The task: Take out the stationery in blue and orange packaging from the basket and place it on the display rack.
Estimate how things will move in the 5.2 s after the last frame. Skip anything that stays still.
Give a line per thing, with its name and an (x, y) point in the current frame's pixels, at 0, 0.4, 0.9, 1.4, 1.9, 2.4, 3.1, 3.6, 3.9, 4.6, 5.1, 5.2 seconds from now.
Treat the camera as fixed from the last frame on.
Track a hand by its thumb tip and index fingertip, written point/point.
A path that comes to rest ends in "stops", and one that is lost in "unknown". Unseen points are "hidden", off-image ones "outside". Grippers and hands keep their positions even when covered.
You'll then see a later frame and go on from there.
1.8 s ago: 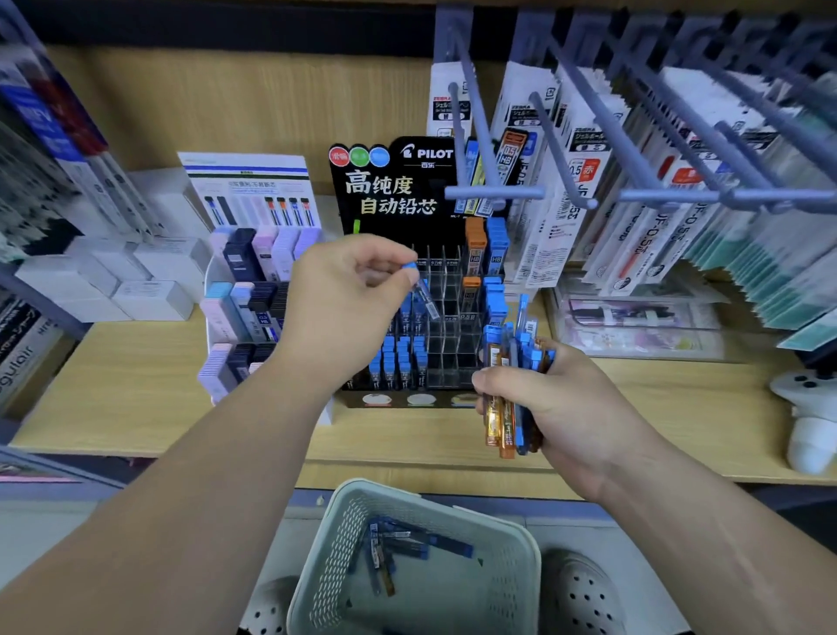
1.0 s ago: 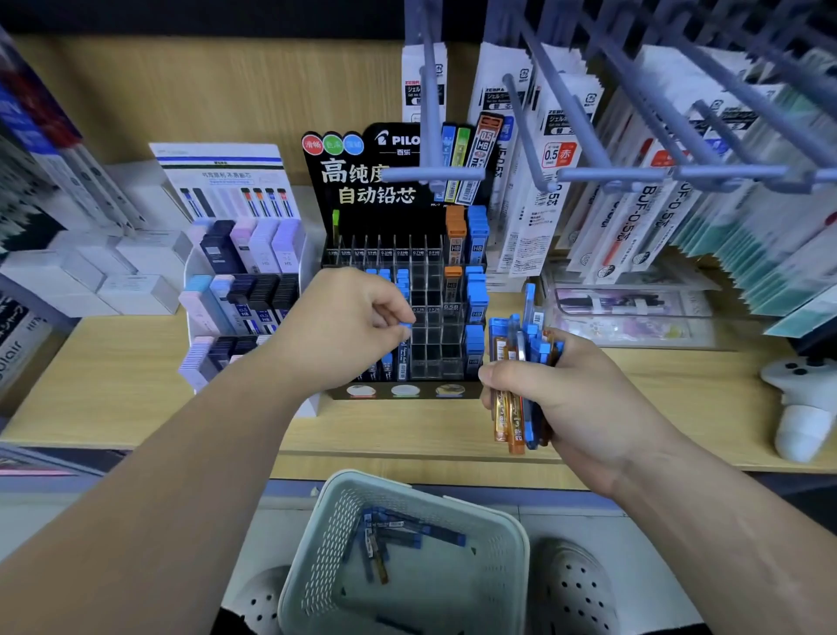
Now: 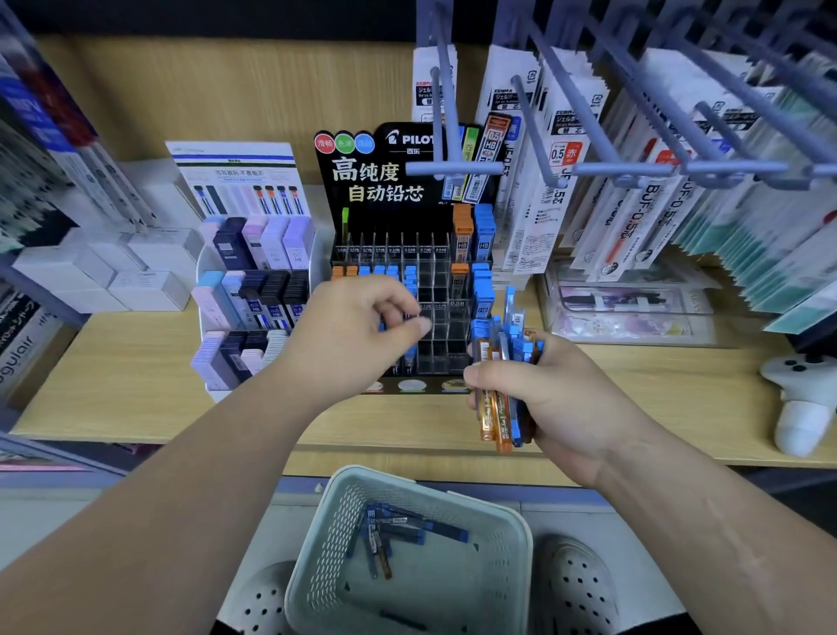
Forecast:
bunch of blue and orange lead cases: (504, 381) (485, 385) (522, 378) (587, 371) (594, 378) (585, 385) (550, 390) (514, 381) (495, 359) (431, 366) (462, 356) (471, 355)
wide blue-capped lead case: hidden hidden (479, 361) (452, 333) (480, 349) (480, 358) hidden hidden hidden hidden hidden hidden
slim orange-capped lead case: hidden hidden hidden hidden hidden hidden hidden (471, 389) (419, 338) (361, 390) (317, 286) (327, 287)
left hand: (424, 322)/(417, 322) (457, 328)/(465, 333) (457, 324)/(482, 312) (442, 295)/(437, 295) (473, 340)/(480, 333) (476, 355)/(483, 346) (519, 359)/(509, 363) (447, 355)/(452, 346) (373, 330)/(385, 320) (368, 374)/(376, 349) (311, 268)/(306, 261) (323, 269)/(319, 263)
right hand: (455, 377)/(471, 358) (441, 385)/(444, 369) (478, 371)/(466, 358) (541, 363)/(547, 342) (545, 374)/(552, 349) (537, 372)/(523, 355) (502, 385)/(490, 373) (467, 373)/(462, 356) (453, 343)/(450, 333) (382, 354)/(395, 340) (420, 343)/(425, 331) (431, 340)/(433, 331)

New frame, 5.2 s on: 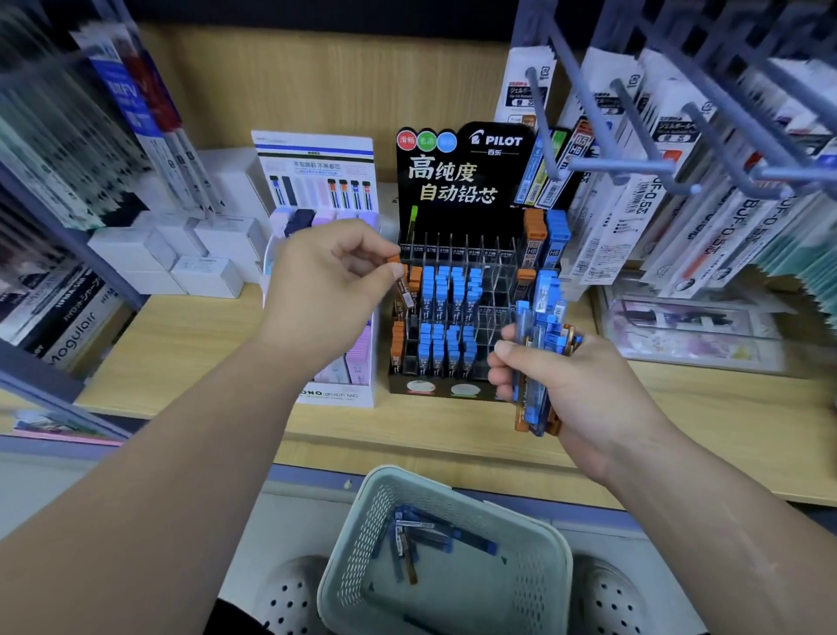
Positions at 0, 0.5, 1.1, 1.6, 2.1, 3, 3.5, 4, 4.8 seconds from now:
bunch of blue and orange lead cases: (540, 364) (548, 367) (551, 371) (537, 394) (576, 350) (538, 368) (529, 355) (552, 362) (554, 372)
slim orange-capped lead case: (403, 284) (413, 298) (402, 289) (401, 291) (401, 291) (401, 291) (401, 291) hidden hidden
slim orange-capped lead case: hidden hidden hidden hidden hidden (484, 327) (364, 259) (408, 292) hidden
left hand: (396, 267)/(396, 260) (410, 274)/(415, 268) (411, 296)/(407, 264) (502, 334)/(500, 328) (523, 403)/(534, 388) (445, 318)/(455, 317) (327, 236)/(337, 237) (398, 265)/(409, 266) (424, 289)/(421, 272)
right hand: (499, 346)/(500, 336) (503, 348)/(506, 337) (504, 356)/(499, 343) (482, 375)/(480, 370) (541, 310)/(543, 312) (514, 309)/(499, 332) (491, 317)/(487, 328) (512, 333)/(510, 335) (504, 351)/(507, 345)

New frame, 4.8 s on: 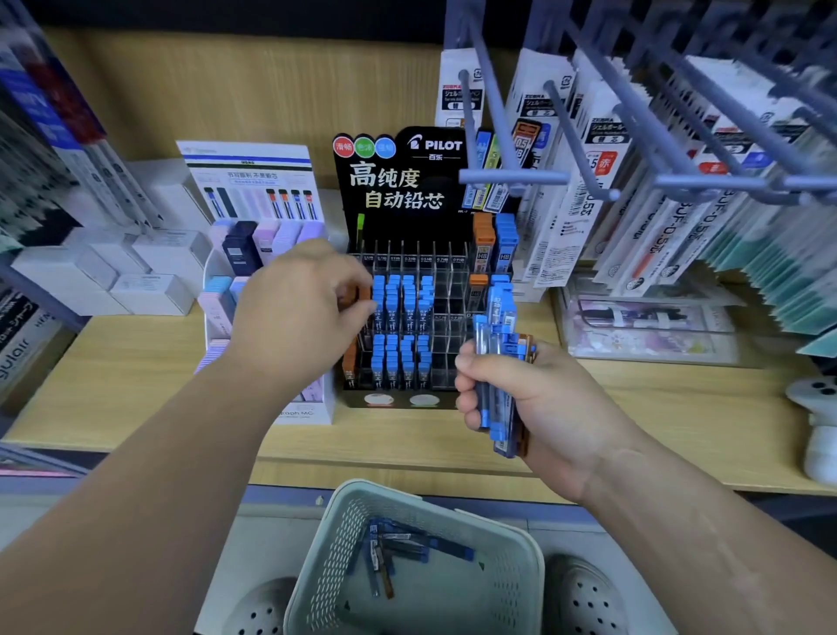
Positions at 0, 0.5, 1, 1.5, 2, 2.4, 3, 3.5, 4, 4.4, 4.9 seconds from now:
bunch of blue and orange lead cases: (502, 381) (473, 408) (477, 413) (531, 389) (559, 401) (579, 402) (588, 407) (573, 403) (564, 392) (545, 395) (556, 396)
slim blue-capped lead case: hidden (454, 335) (444, 355) (412, 313) (447, 272) (448, 278) hidden hidden hidden (455, 306) hidden
slim blue-capped lead case: hidden hidden hidden hidden hidden hidden hidden hidden (532, 338) (424, 287) (447, 299)
left hand: (373, 299)/(369, 282) (435, 301)/(450, 293) (434, 319)/(432, 322) (391, 271)/(396, 269) (441, 250)/(450, 250) (453, 252)/(459, 253) (443, 276)/(447, 273) (484, 274)/(491, 278) (517, 316)/(526, 322) (406, 247)/(408, 237) (441, 281)/(446, 276)
right hand: (452, 362)/(455, 355) (421, 397)/(425, 388) (428, 405)/(420, 391) (483, 372)/(473, 357) (507, 385)/(498, 369) (526, 386)/(516, 369) (534, 391)/(525, 371) (520, 385)/(513, 369) (498, 372)/(495, 356) (489, 370)/(487, 364) (500, 370)/(499, 364)

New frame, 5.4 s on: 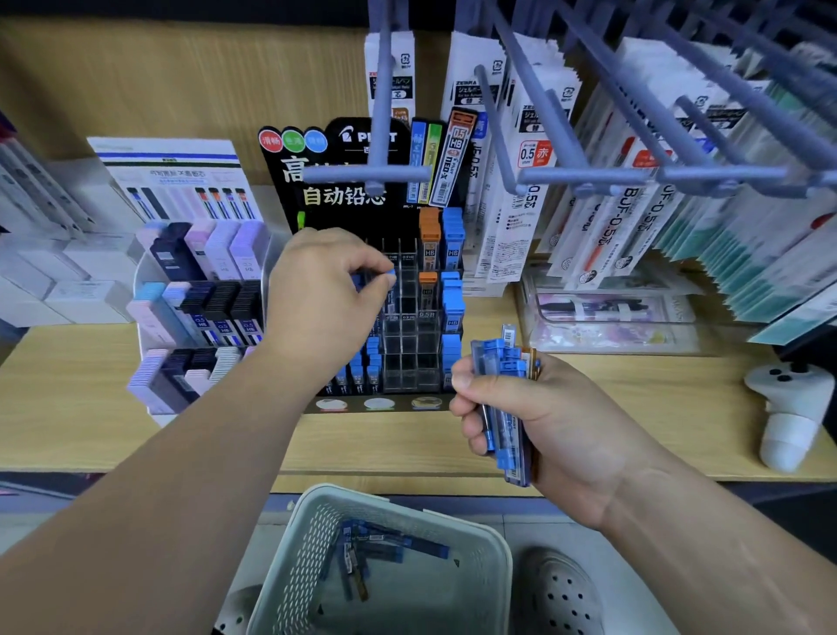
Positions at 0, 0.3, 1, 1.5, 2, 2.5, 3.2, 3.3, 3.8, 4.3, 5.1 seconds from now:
bunch of blue and orange lead cases: (505, 406) (507, 409) (470, 413) (474, 398) (470, 396) (499, 390) (506, 387) (507, 388) (499, 392) (472, 425) (503, 394)
slim blue-capped lead case: hidden hidden hidden (397, 348) (411, 380) (366, 281) (389, 290) (391, 290) hidden hidden hidden
wide blue-capped lead case: hidden hidden hidden hidden hidden hidden hidden hidden hidden (442, 400) (418, 326)
left hand: (392, 273)/(391, 272) (397, 282)/(398, 275) (431, 350)/(444, 345) (367, 327)/(370, 303) (400, 389)/(441, 325) (357, 259)/(359, 242) (394, 280)/(393, 271) (396, 282)/(396, 272) (421, 274)/(416, 274) (442, 344)/(433, 365) (380, 281)/(389, 292)
right hand: (450, 383)/(447, 375) (448, 384)/(447, 376) (407, 390)/(410, 391) (417, 361)/(417, 358) (411, 360)/(419, 365) (440, 349)/(448, 356) (449, 351)/(455, 356) (448, 353)/(456, 356) (440, 363)/(444, 362) (404, 408)/(397, 398) (457, 327)/(439, 336)

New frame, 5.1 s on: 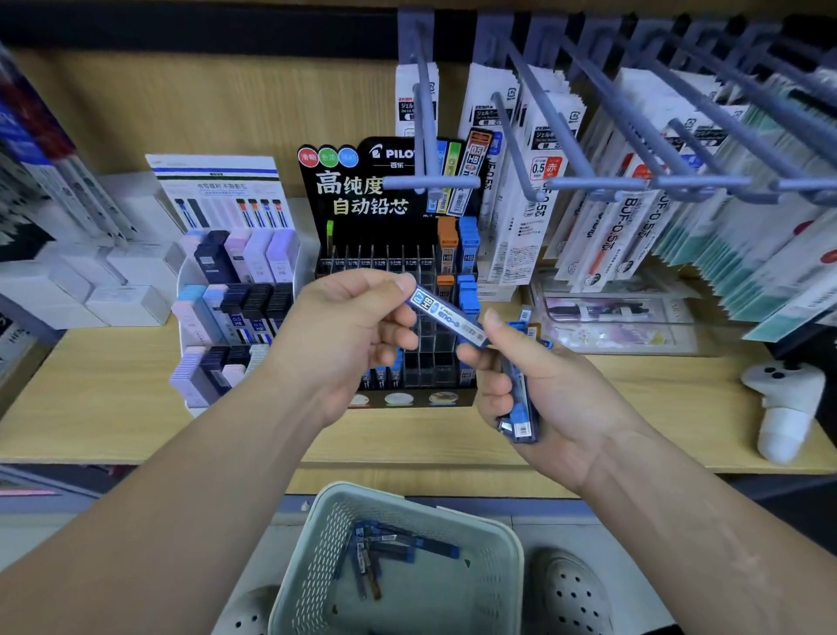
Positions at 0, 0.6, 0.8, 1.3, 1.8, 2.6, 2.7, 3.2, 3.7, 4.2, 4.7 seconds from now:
bunch of blue and orange lead cases: (521, 380) (526, 385) (527, 391) (558, 381) (568, 381) (532, 395) (528, 393) (475, 401) (483, 378) (484, 374) (525, 370)
wide blue-capped lead case: (447, 317) (447, 332) (440, 333) (442, 348) (445, 364) stops
slim blue-capped lead case: hidden hidden hidden hidden hidden hidden hidden (440, 370) (403, 344) (415, 383) (399, 311)
left hand: (408, 281)/(415, 290) (422, 302)/(430, 302) (410, 295)/(417, 272) (437, 332)/(452, 318) (461, 350)/(440, 346) (478, 308)/(480, 323) (497, 334)/(491, 350) (436, 346)/(433, 355) (365, 344)/(368, 331) (429, 382)/(446, 327) (396, 289)/(398, 281)
right hand: (479, 320)/(460, 330) (461, 354)/(478, 351) (465, 359)/(475, 357) (501, 341)/(511, 341) (513, 337)/(524, 339) (478, 379)/(480, 370) (469, 379)/(476, 371) (415, 389)/(422, 382) (426, 352)/(437, 349) (422, 345)/(442, 335) (472, 337)/(483, 337)

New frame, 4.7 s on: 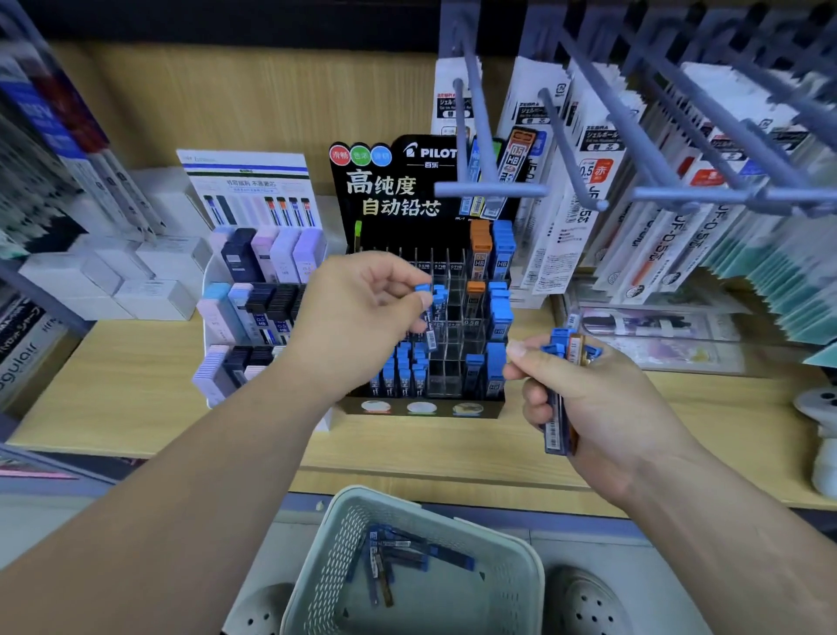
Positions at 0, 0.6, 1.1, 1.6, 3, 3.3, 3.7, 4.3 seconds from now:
bunch of blue and orange lead cases: (562, 389) (589, 395) (584, 396) (587, 398) (563, 398) (567, 399) (580, 393) (612, 396)
slim blue-capped lead case: (428, 318) (443, 309) (442, 317) (441, 314) hidden hidden hidden hidden
wide blue-capped lead case: hidden hidden hidden hidden (473, 320) (491, 324) (470, 334) (477, 369)
left hand: (426, 296)/(427, 287) (443, 289)/(448, 279) (443, 309)/(446, 299) (443, 312)/(441, 292) (440, 285)/(439, 296) (465, 290)/(473, 275) (463, 303)/(462, 300) (479, 358)/(480, 357)
right hand: (505, 350)/(517, 351) (533, 347)/(539, 351) (527, 348)/(537, 354) (529, 350)/(540, 356) (502, 355)/(501, 358) (508, 347)/(510, 357) (529, 342)/(522, 350) (579, 320)/(562, 349)

